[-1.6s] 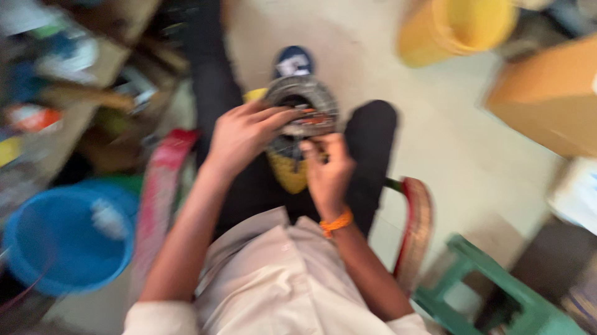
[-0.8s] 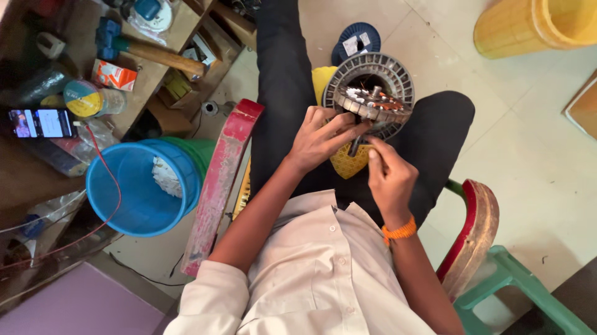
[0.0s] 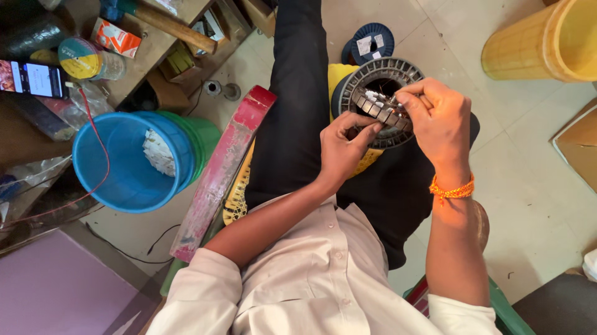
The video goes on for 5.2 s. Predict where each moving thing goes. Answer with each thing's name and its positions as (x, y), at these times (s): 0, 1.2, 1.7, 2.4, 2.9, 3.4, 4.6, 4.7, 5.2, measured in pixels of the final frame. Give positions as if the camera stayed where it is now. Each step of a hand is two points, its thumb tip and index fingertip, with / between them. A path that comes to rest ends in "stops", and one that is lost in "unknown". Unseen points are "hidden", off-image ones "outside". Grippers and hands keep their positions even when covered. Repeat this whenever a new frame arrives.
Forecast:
motor stator with copper windings and shaft: (381, 110) (376, 119) (378, 117) (382, 104) (372, 99) (371, 65) (354, 68) (358, 72) (379, 74)
left hand: (376, 128)/(374, 126) (365, 130)/(385, 85) (369, 128)/(392, 109) (373, 115)/(396, 94) (365, 122)/(375, 79) (358, 75)/(359, 51) (336, 75)/(345, 52) (337, 79)/(348, 55) (352, 92)/(373, 67)
right hand: (405, 93)/(405, 94) (398, 134)/(398, 135) (377, 141)/(380, 138) (365, 141)/(366, 136) (360, 137)/(362, 132) (362, 124)/(362, 110) (343, 129)/(340, 120) (345, 130)/(342, 122) (362, 136)/(354, 126)

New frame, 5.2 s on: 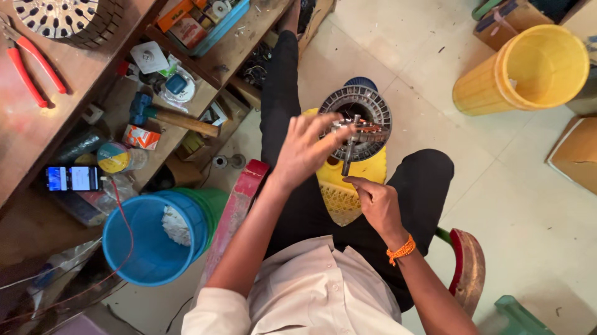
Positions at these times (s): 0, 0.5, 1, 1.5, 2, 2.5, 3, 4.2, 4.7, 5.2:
motor stator with copper windings and shaft: (356, 132) (350, 130) (347, 127) (356, 129) (362, 128) (361, 132) (357, 133) (356, 129) (380, 133) (374, 149)
large gray ribbed spool: (355, 120) (355, 120) (355, 120) (355, 120) (355, 120) (355, 120) (355, 120) (355, 120) (372, 126) (369, 141)
upturned yellow plastic tub: (359, 166) (359, 166) (359, 166) (359, 166) (359, 166) (359, 166) (359, 166) (359, 166) (351, 164) (340, 142)
left hand: (338, 149)/(350, 128) (350, 151)/(347, 145) (362, 141)/(362, 144) (358, 140)/(358, 144) (364, 146)/(366, 124) (355, 143)/(367, 120) (357, 142)/(372, 121) (317, 98)/(319, 63) (333, 109)/(349, 71) (338, 89)/(336, 96)
right hand: (356, 185)/(348, 177) (379, 161)/(382, 159) (379, 108)/(378, 111) (371, 103)/(371, 105) (403, 111)/(403, 111) (402, 127)/(400, 127) (379, 157)/(379, 152) (397, 107)/(391, 95) (399, 130)/(397, 110) (397, 150)/(394, 134)

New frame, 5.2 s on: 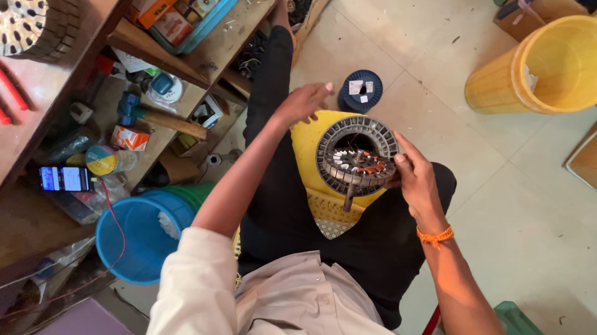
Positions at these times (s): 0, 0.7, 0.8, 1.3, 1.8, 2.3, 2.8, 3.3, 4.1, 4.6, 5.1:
motor stator with copper windings and shaft: (358, 167) (338, 177) (338, 177) (338, 177) (338, 177) (338, 177) (338, 177) (338, 177) (338, 177) (338, 173) (337, 170)
large gray ribbed spool: (357, 154) (336, 160) stops
small blue wire spool with white labels: (362, 88) (362, 88) (362, 88) (362, 88) (360, 81) (372, 100) (394, 124) (409, 127) stops
left hand: (336, 87)/(335, 93) (259, 179)/(247, 159) (233, 191)/(220, 177) (215, 248)/(204, 234) (228, 254)/(215, 239) (219, 266)/(211, 248) (192, 253)/(191, 241) (175, 249)/(183, 234) (240, 203)/(230, 186) (321, 206)/(322, 199) (336, 183)/(349, 170)
right hand: (396, 155)/(394, 135) (433, 126)/(421, 122) (437, 116)/(426, 113) (390, 99)/(392, 97) (363, 92)/(390, 78) (382, 127)/(386, 130) (398, 149)/(393, 153) (412, 151)/(407, 153) (441, 188)/(433, 178) (386, 173)/(382, 167) (355, 169)/(360, 164)

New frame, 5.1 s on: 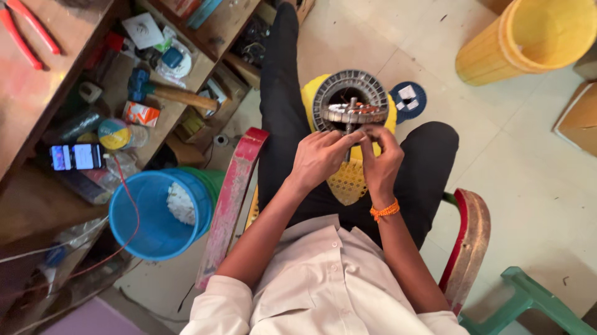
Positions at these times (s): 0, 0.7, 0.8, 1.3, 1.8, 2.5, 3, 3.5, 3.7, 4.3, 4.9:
left hand: (345, 148)/(358, 133) (362, 132)/(361, 128) (362, 130)/(362, 129) (364, 128)/(366, 127) (372, 134)/(368, 104) (362, 130)/(379, 110) (366, 137)/(361, 132) (365, 119)/(356, 119) (363, 117)/(355, 118) (364, 126)/(371, 105) (361, 124)/(376, 103)
right hand: (362, 134)/(366, 129) (385, 147)/(384, 139) (388, 136)/(389, 131) (375, 102)/(378, 101) (393, 101)/(397, 101) (372, 139)/(374, 134) (387, 139)/(388, 137) (374, 94)/(376, 94) (374, 89)/(374, 88) (395, 102)/(397, 101) (387, 122)/(390, 120)

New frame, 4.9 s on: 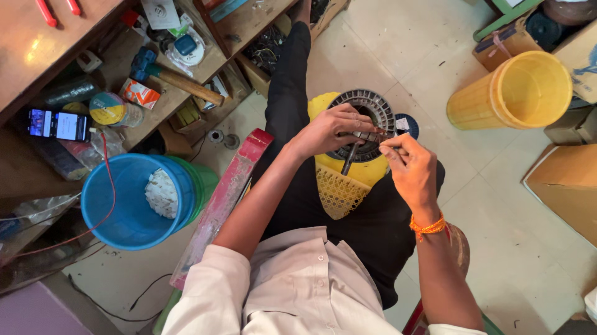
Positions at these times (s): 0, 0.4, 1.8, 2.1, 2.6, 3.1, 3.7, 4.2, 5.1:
left hand: (358, 145)/(376, 128) (360, 145)/(378, 128) (360, 141)/(355, 140) (362, 147)/(359, 138) (361, 148)/(372, 128) (351, 153)/(373, 143) (354, 144)/(348, 143) (358, 147)/(357, 132) (348, 157)/(364, 152)
right hand: (383, 148)/(386, 146) (383, 145)/(385, 144) (375, 120)/(375, 118) (387, 120)/(392, 119) (391, 155)/(392, 152) (360, 162)/(363, 159) (373, 126)/(375, 126) (384, 119)/(388, 118) (363, 164)/(365, 161)

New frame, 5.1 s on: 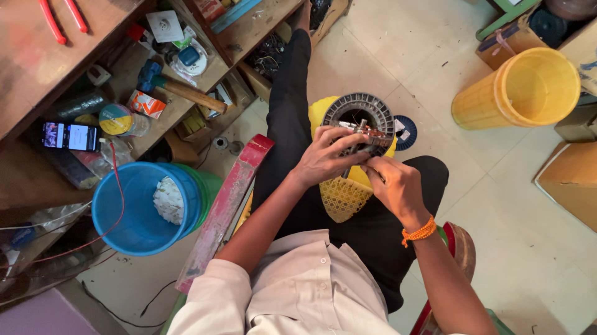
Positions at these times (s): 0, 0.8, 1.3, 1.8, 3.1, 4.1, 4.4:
motor stator with copper windings and shaft: (364, 136) (364, 130) (369, 136) (367, 138) (370, 137) (369, 129) (371, 125)
left hand: (351, 160)/(366, 155) (363, 142)/(360, 141) (368, 147)/(382, 117) (355, 151)/(379, 140) (370, 147)/(382, 119) (417, 303)/(446, 307) (427, 291)/(448, 290)
right hand: (366, 166)/(368, 163) (379, 119)/(380, 119) (398, 133)/(399, 133) (368, 162)/(369, 157) (400, 130)/(403, 128) (375, 151)/(374, 147) (378, 146)/(377, 142)

